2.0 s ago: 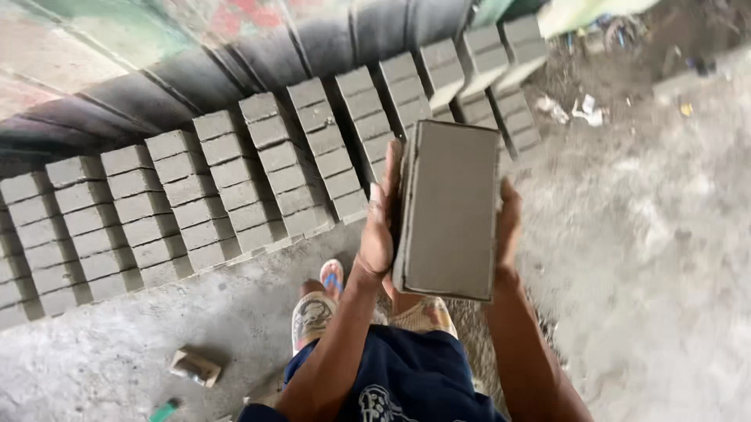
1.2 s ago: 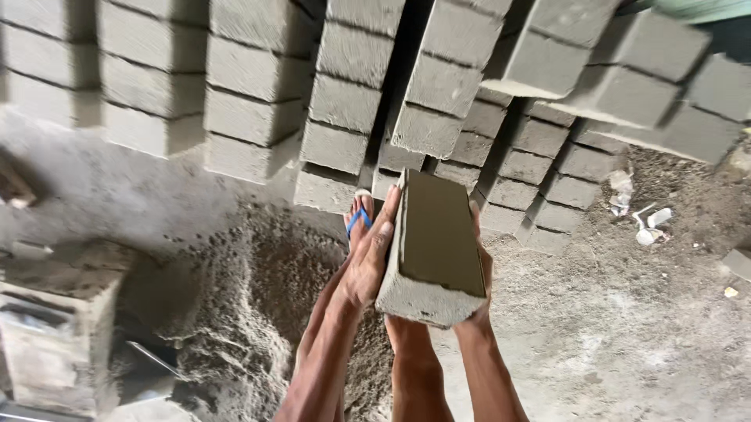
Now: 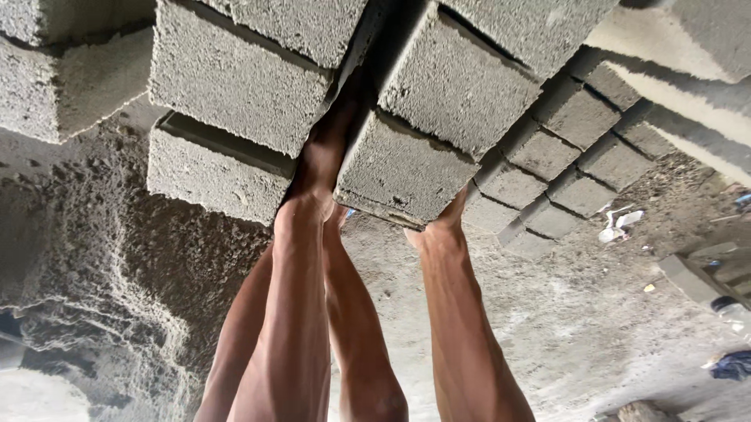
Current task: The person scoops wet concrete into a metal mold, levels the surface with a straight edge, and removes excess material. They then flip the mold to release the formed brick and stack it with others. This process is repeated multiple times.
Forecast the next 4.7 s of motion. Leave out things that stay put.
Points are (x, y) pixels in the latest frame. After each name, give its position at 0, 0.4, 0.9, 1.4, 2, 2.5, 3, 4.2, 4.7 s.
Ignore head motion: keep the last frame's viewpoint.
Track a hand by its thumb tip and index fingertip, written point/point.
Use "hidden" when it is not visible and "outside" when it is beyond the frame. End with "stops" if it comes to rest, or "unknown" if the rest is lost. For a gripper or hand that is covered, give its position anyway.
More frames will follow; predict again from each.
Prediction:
fresh concrete brick: (405, 171) (399, 173) (392, 187) (392, 187) hidden hidden hidden hidden hidden
black rectangular base plate: (381, 213) (388, 216) (387, 225) outside hidden hidden hidden outside outside
left hand: (341, 111)/(356, 95) (345, 110)/(352, 103) (329, 189)/(331, 154) unknown
right hand: (400, 234)/(418, 182) (440, 217)/(445, 187) (424, 217)/(404, 198) unknown

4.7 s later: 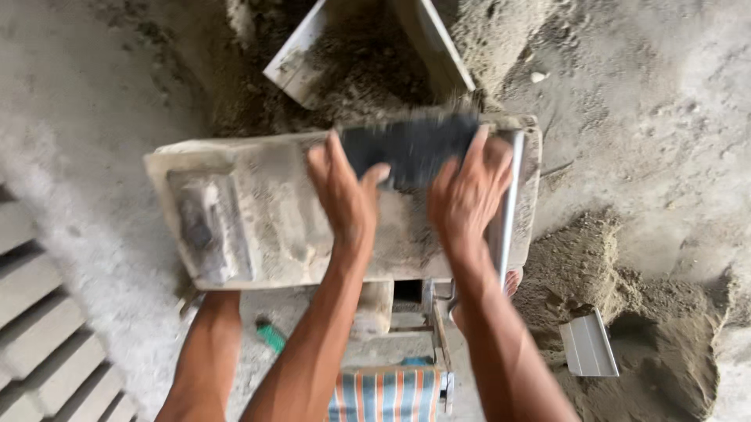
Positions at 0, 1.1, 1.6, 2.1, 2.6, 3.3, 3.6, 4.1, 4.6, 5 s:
black rectangular base plate: (408, 148) (372, 230) (372, 226) (372, 226) (372, 226) hidden hidden hidden hidden hidden
metal brick mold with handles: (405, 305) (405, 305) (374, 307) (379, 283) (368, 289) (381, 222) stops
metal scoop plate: (303, 56) (303, 56) (303, 56) (303, 56) (303, 56) (313, 33) outside outside (287, 26) outside
metal scoop plate: (441, 47) (441, 47) (441, 47) (441, 47) (441, 47) (429, 15) outside (427, 12) (426, 38) outside
left hand: (387, 179)/(335, 144) (328, 290)/(318, 291) (314, 298)/(308, 286) (299, 281)/(301, 285) (217, 303)/(238, 280) (292, 43)/(279, 15) outside (293, 25)/(286, 28) (290, 62)/(292, 76) (291, 54)/(291, 51)
right hand: (456, 175)/(481, 140) (419, 306)/(425, 298) (437, 303)/(442, 293) (454, 285)/(457, 282) (503, 295)/(490, 290) (441, 58)/(460, 28) outside outside (412, 32)/(415, 57) (426, 16)/(419, 46)

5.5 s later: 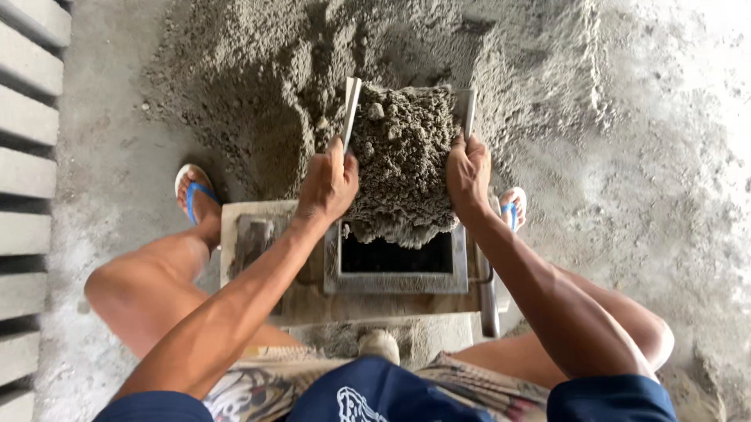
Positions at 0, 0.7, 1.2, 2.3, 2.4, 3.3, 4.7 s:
metal scoop plate: (351, 115) (389, 162) (401, 229) (405, 223) (409, 233) (369, 153) (364, 160)
metal scoop plate: (465, 115) (414, 191) (403, 269) (413, 320) (404, 271) (417, 151) (425, 156)
left hand: (350, 170)/(351, 173) (366, 185)/(364, 184) (366, 226)/(385, 229) (371, 236)/(392, 226) (372, 245)/(398, 234) (360, 160)/(346, 158) (207, 370)/(190, 358)
right hand: (464, 144)/(448, 156) (455, 215)/(439, 216) (448, 270)/(437, 269) (484, 289)/(461, 282) (437, 278)/(432, 273) (427, 163)/(435, 133) (150, 349)/(140, 345)

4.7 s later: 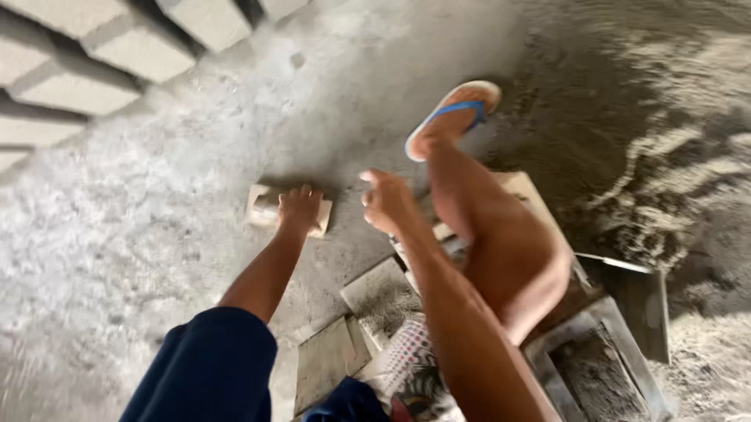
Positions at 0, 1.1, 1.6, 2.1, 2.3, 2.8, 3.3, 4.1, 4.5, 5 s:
wooden tamper block with handle: (287, 210) outside outside (642, 418) (626, 412) (625, 410) (610, 399) (598, 406) (607, 399) (599, 394)
left hand: (320, 220)/(319, 196) outside outside outside outside (585, 396)/(631, 327) (541, 398)/(606, 350) (546, 407)/(607, 361) (551, 404)/(609, 357) (547, 398)/(608, 353)
right hand: (367, 199)/(362, 184) outside outside outside outside outside outside outside outside outside

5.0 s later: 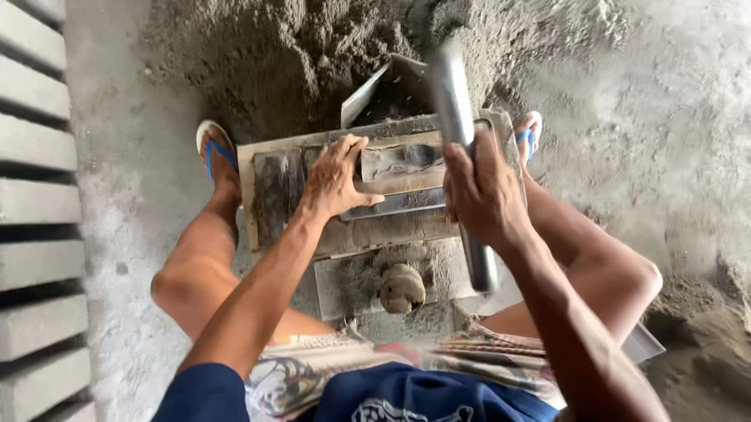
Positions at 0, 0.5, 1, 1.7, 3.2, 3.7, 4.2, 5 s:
wooden tamper block with handle: (397, 163) (394, 152) (405, 161) (409, 155) (163, 200) (172, 351) (161, 302) hidden
steel pipe: (465, 170) (461, 125) (424, 201) (427, 198) (483, 175) stops
left hand: (384, 205)/(366, 142) (385, 205)/(366, 142) (389, 206)/(369, 143) (388, 206)/(368, 145) (218, 187)/(190, 174) (222, 329)/(192, 323) (286, 141)/(275, 114) (598, 180)/(613, 150)
right hand: (438, 154)/(445, 179) (446, 146)/(448, 164) (416, 177)/(423, 182) (426, 187)/(425, 203) (212, 178)/(203, 163) (186, 333)/(189, 318) (367, 160)/(362, 143) (637, 194)/(643, 177)

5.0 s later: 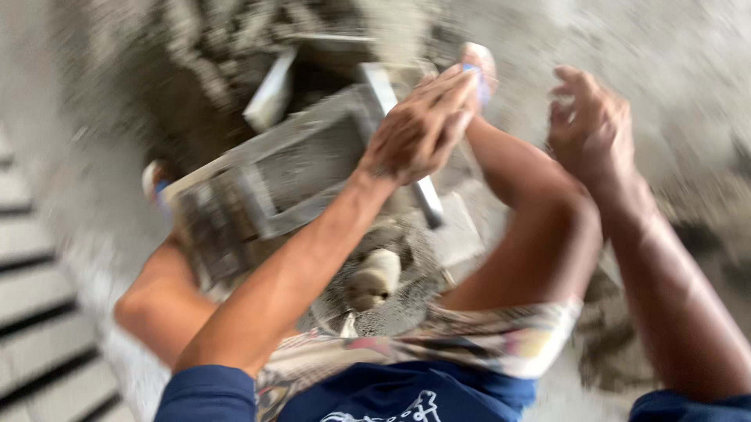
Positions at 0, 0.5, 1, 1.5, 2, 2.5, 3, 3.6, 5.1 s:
light gray scraper plate: hidden (602, 270) (526, 255) (590, 261) (684, 120) (324, 178) (359, 56) (334, 144) (314, 135)
left hand: (468, 124)/(478, 80) (664, 218)/(640, 204) (647, 205)/(611, 203) (710, 201)/(674, 192) (576, 80)/(570, 54) (252, 179)/(244, 152) (154, 217)/(153, 181) (244, 182)/(234, 154) (141, 242)/(127, 208)
right hand: (551, 110)/(553, 88) (621, 266)/(622, 270) (513, 258)/(506, 271) (582, 267)/(584, 276) (670, 162)/(690, 168) (349, 202)/(364, 192) (353, 96)/(364, 62) (340, 154)/(346, 95) (296, 153)/(311, 132)

